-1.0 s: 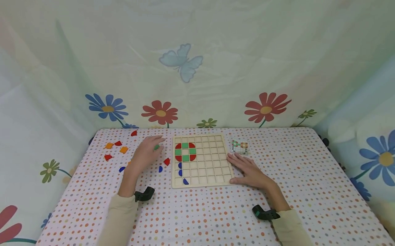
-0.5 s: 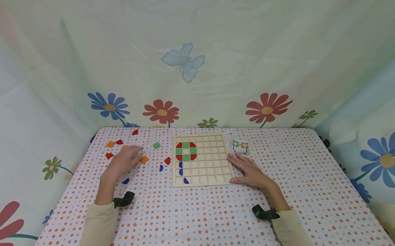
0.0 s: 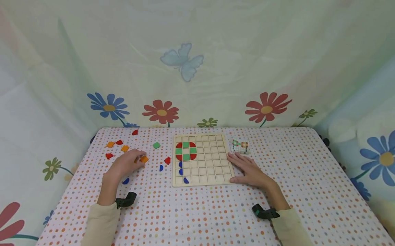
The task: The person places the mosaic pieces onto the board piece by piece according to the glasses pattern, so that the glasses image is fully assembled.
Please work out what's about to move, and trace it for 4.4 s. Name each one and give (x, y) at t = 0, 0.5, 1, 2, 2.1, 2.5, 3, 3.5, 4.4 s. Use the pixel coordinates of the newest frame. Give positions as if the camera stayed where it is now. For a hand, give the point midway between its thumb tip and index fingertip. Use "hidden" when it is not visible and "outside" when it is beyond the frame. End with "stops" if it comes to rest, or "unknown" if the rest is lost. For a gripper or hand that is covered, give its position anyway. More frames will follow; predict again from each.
left hand: (154, 159) (144, 157) (127, 154) (156, 152) (158, 152) (169, 157) (172, 161) (167, 157) (167, 146)

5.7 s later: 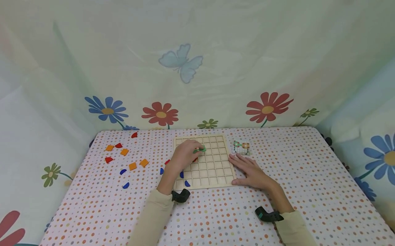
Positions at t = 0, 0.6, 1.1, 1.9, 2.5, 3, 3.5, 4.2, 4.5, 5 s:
red quarter-circle tile: (168, 163) (168, 163) (168, 163) (168, 163) (168, 163) (167, 162) (167, 164) (165, 166) (174, 162) (206, 157)
left hand: (211, 151) (212, 154) (208, 149) (177, 163) (180, 165) (177, 164) (177, 165) (177, 168) (186, 164) (217, 159)

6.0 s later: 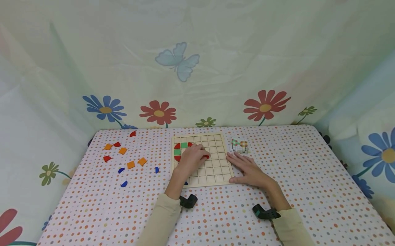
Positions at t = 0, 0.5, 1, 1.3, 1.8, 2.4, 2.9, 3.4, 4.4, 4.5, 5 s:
orange square tile: (131, 165) (131, 165) (131, 165) (131, 165) (131, 165) (130, 164) (138, 156) (192, 146) (206, 149) stops
left hand: (217, 157) (219, 158) (193, 156) (149, 155) (141, 159) (141, 164) (150, 157) (201, 150) (216, 151) stops

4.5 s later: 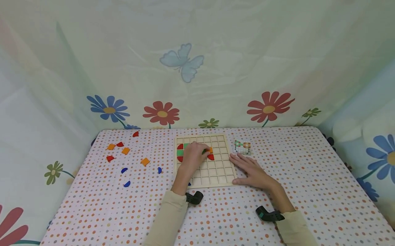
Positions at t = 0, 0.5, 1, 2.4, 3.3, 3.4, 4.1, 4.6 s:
left hand: (219, 152) (220, 152) (220, 153) (201, 147) (135, 147) (135, 148) (137, 149) (119, 157)

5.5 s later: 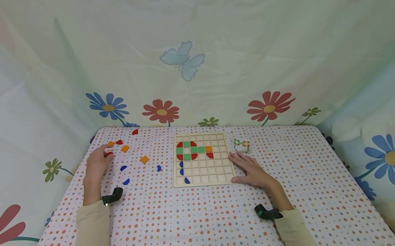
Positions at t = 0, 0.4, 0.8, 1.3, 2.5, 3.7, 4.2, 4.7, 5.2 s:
red quarter-circle tile: (108, 154) (117, 147) (135, 143) (143, 144) (194, 139) (209, 144) stops
left hand: (121, 152) (133, 145) (149, 143) (155, 143) (207, 144) (220, 146) (187, 150) (176, 148) (144, 146)

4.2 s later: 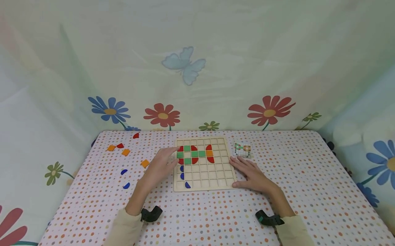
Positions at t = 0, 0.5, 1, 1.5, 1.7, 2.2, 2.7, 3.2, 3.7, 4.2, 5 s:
orange square tile: (126, 152) (126, 152) (126, 152) (126, 152) (125, 152) (125, 152) (124, 152) (130, 151) (200, 157) (218, 159) (218, 159)
left hand: (188, 154) (176, 152) (144, 150) (136, 152) (135, 152) (135, 151) (136, 153) (141, 152) (210, 158) (228, 161) (227, 162)

